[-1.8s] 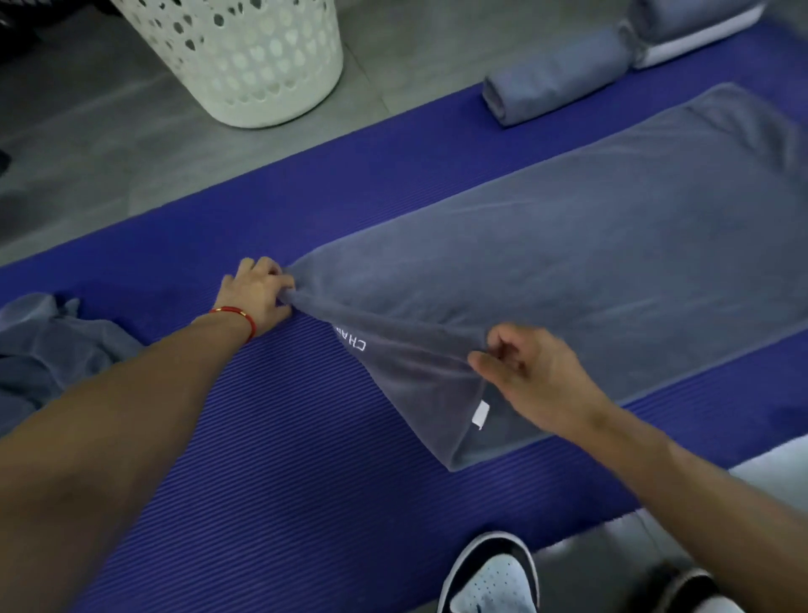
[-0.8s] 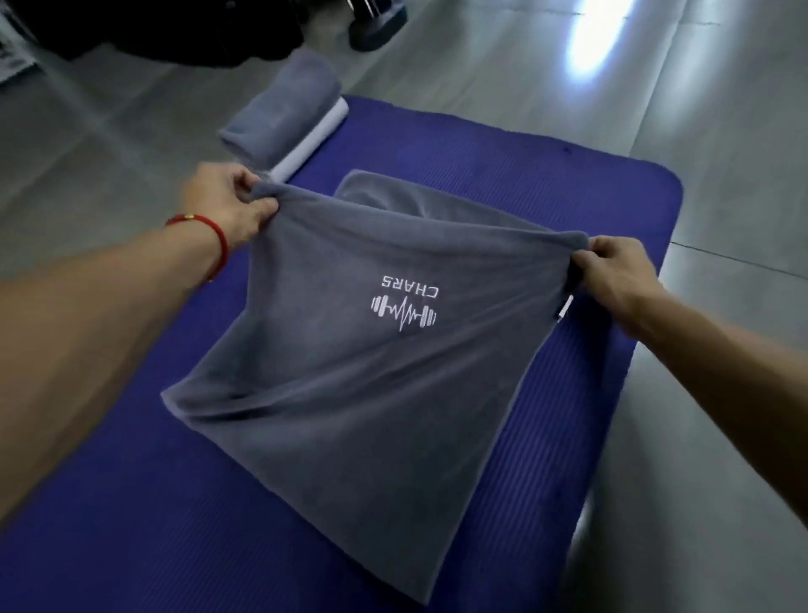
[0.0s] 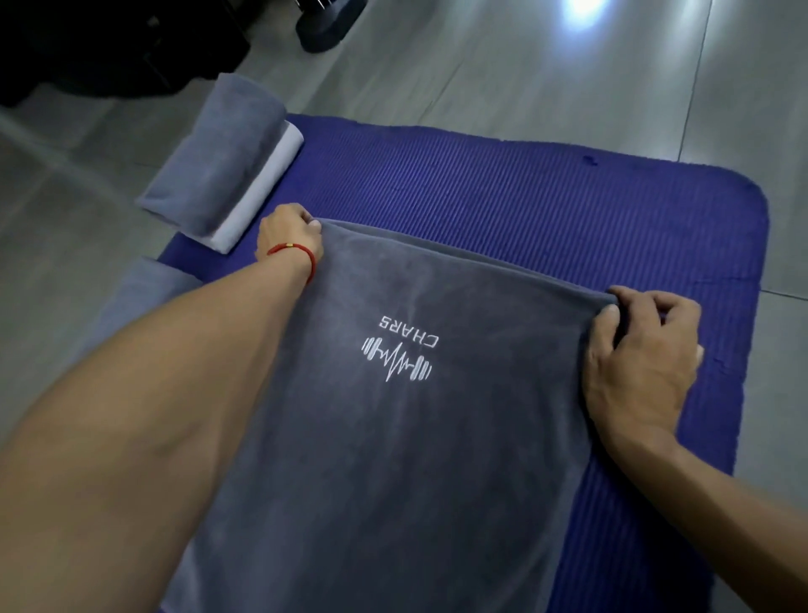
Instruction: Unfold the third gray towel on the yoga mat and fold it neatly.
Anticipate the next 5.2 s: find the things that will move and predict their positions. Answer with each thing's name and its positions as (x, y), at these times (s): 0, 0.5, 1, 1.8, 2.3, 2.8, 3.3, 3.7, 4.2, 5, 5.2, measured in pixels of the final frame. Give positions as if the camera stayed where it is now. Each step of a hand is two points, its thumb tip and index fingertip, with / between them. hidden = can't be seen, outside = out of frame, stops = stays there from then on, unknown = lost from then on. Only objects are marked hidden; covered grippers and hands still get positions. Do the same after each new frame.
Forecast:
gray towel with white logo: (398, 430) (379, 442) (376, 500) outside outside outside outside outside outside outside outside
left hand: (312, 219)/(313, 224) (309, 220)/(310, 221) (182, 387)/(177, 395) unknown
right hand: (615, 307)/(622, 294) (610, 305)/(621, 294) (617, 359)/(605, 361) unknown

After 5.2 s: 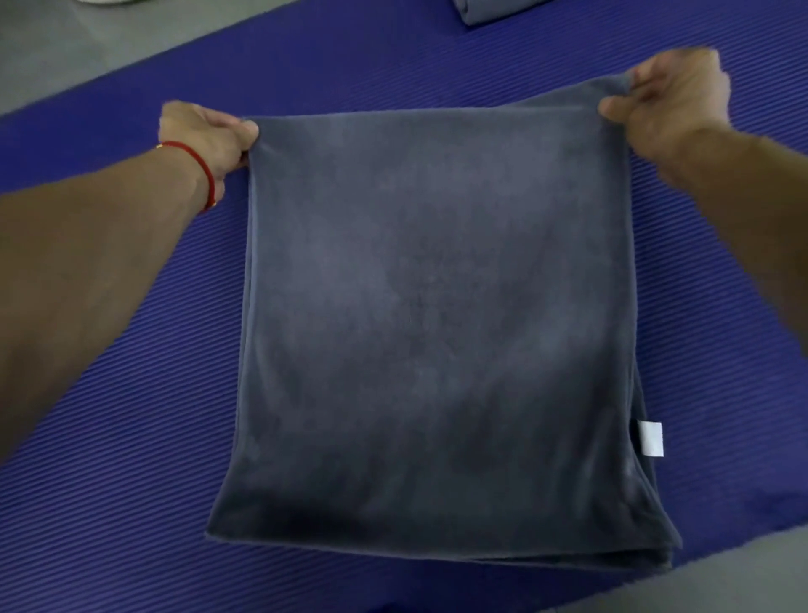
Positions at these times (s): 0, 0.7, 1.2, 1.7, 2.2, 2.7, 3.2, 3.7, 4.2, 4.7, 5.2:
gray towel with white logo: (442, 329) (435, 327) (429, 325) (423, 336) (425, 320) (430, 361) (428, 374) (430, 337) (424, 339) (426, 348) (346, 347)
left hand: (256, 122)/(250, 126) (340, 229)/(326, 184) (320, 348)/(307, 292) (374, 559)/(403, 510) (248, 460)/(257, 445) (231, 453)/(245, 425) (209, 332)/(217, 333) (240, 270)/(239, 287) (435, 409)/(449, 353) (477, 404)/(478, 333) (281, 345)/(280, 329)
right hand: (602, 95)/(622, 84) (504, 218)/(511, 164) (554, 399)/(559, 328) (614, 574)/(587, 520) (672, 459)/(674, 439) (665, 432)/(665, 458) (646, 281)/(631, 290) (600, 236)/(617, 243) (584, 305)/(620, 342) (594, 305)/(606, 313) (410, 369)/(379, 348)

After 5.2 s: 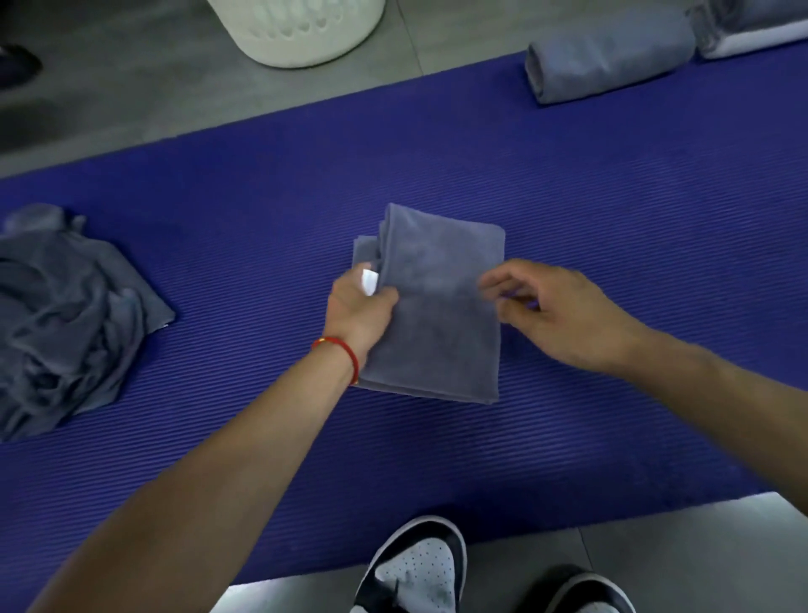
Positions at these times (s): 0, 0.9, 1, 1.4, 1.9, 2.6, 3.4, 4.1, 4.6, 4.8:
gray towel with white logo: (433, 306) (411, 314) (410, 315) (430, 301) (535, 360) (541, 316) (537, 317) (537, 314) (601, 276) (654, 167)
left hand: (394, 291)/(393, 282) (451, 335)/(432, 286) (451, 335)/(431, 287) (503, 371)/(468, 310) (457, 408)/(511, 378) (461, 292)/(446, 295) (460, 295)/(438, 283) (457, 300)/(439, 295) (488, 276)/(468, 270) (501, 209)/(481, 198)
right hand: (497, 300)/(477, 286) (484, 286)/(431, 254) (483, 281)/(431, 250) (513, 287)/(493, 269) (624, 448)/(595, 384) (627, 298)/(636, 298) (618, 325)/(607, 303) (618, 304)/(596, 302) (690, 265)/(681, 231) (751, 142)/(752, 102)

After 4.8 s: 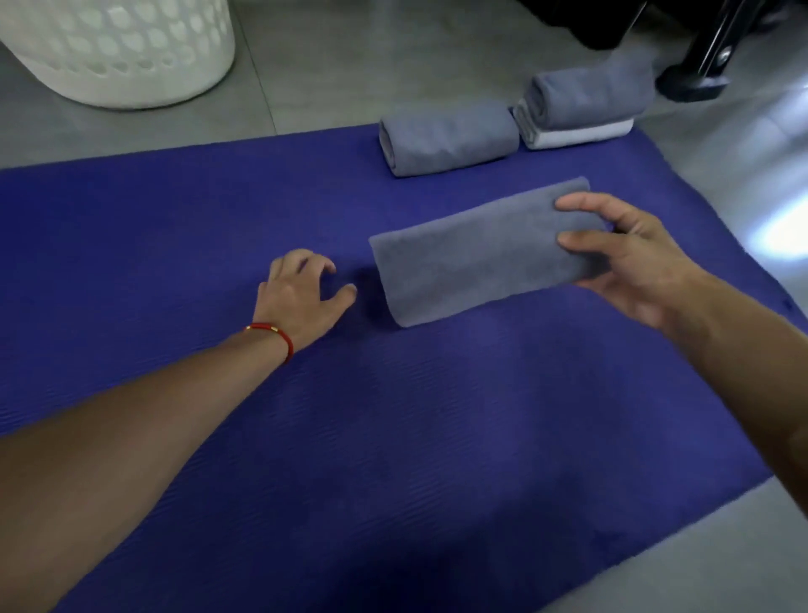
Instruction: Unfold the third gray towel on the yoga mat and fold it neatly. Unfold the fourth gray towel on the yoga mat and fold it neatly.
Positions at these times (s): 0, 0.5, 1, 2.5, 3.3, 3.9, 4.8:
gray towel with white logo: (486, 253) (438, 59) (454, 101) (467, 103) stops
gray towel with white logo: outside outside outside outside outside (33, 443) (317, 407)
left hand: (353, 284)/(335, 270) (350, 248)/(328, 220) (347, 258)/(326, 230) (351, 247)/(331, 217) outside (197, 373)/(186, 353) (329, 298)/(324, 308)
right hand: (557, 238)/(554, 203) (499, 49)/(498, 19) (509, 86)/(506, 56) (406, 224)/(403, 191) (19, 507)/(11, 468) (208, 328)/(172, 351) (535, 495)/(521, 468)

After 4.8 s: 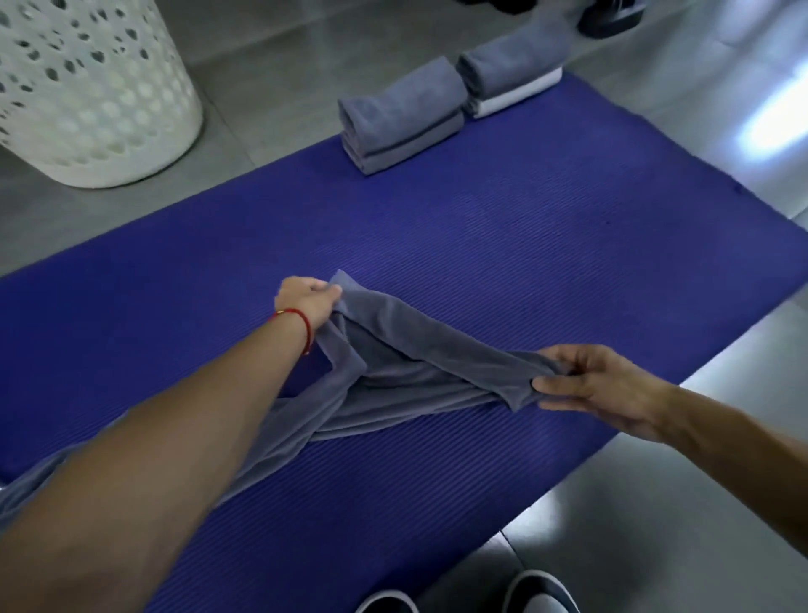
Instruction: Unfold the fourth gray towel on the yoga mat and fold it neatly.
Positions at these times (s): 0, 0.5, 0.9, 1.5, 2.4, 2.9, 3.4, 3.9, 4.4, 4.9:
gray towel with white logo: (353, 386) (396, 250) (445, 307) (491, 300) (525, 255) (467, 271) (424, 284) (377, 305) (402, 340) (403, 337)
left hand: (339, 288)/(337, 297) (258, 69)/(251, 69) (328, 103)/(327, 111) (458, 154)/(459, 163) (385, 359)/(378, 309) (236, 373)/(225, 372) (234, 391)/(201, 394) (174, 402)/(183, 421) (216, 525)/(205, 527) (202, 333)/(198, 312)
right hand: (539, 390)/(526, 376) (727, 133)/(724, 102) (708, 237)/(686, 229) (711, 318)/(701, 331) (596, 337)/(572, 310) (416, 358)/(394, 350) (429, 381)/(403, 372) (313, 426)/(292, 363) (377, 498)/(352, 490) (297, 539)/(274, 522)

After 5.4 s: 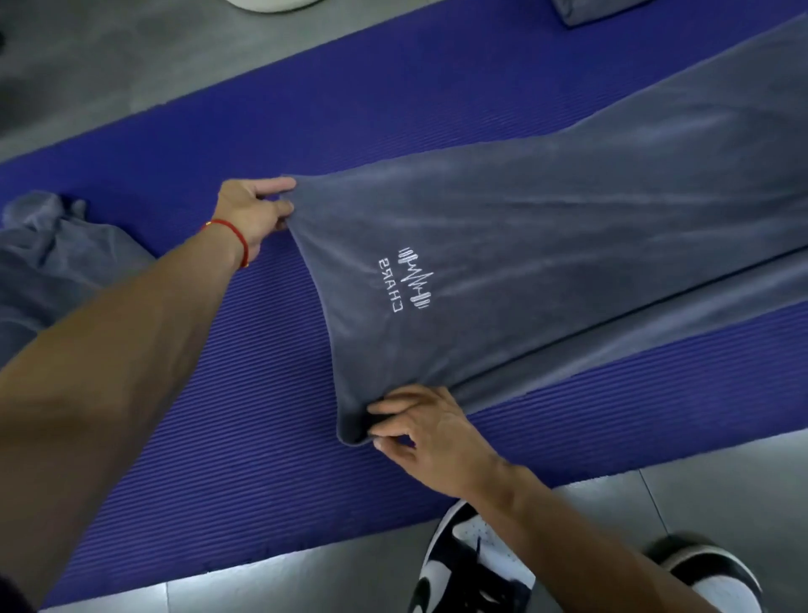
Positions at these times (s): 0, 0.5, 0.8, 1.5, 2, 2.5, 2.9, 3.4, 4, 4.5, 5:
gray towel with white logo: (568, 240) (579, 237) (588, 244) (578, 245) (602, 243) (658, 241) (702, 205) (665, 206) (651, 204) (645, 200) (602, 224)
left hand: (290, 208)/(293, 188) (277, 199)/(272, 175) (418, 320)/(420, 281) (545, 323)/(558, 279) (548, 331)/(546, 289) (782, 217)/(804, 176) (776, 219)/(798, 174) (778, 224)/(799, 176) (782, 217)/(796, 174) (764, 209)/(766, 161) (468, 134)/(463, 130)
right hand: (375, 436)/(367, 432) (361, 434)/(349, 417) (501, 329)/(488, 311) (798, 284)/(805, 307) outside outside outside outside/(799, 29) outside outside (647, 264)/(640, 236)

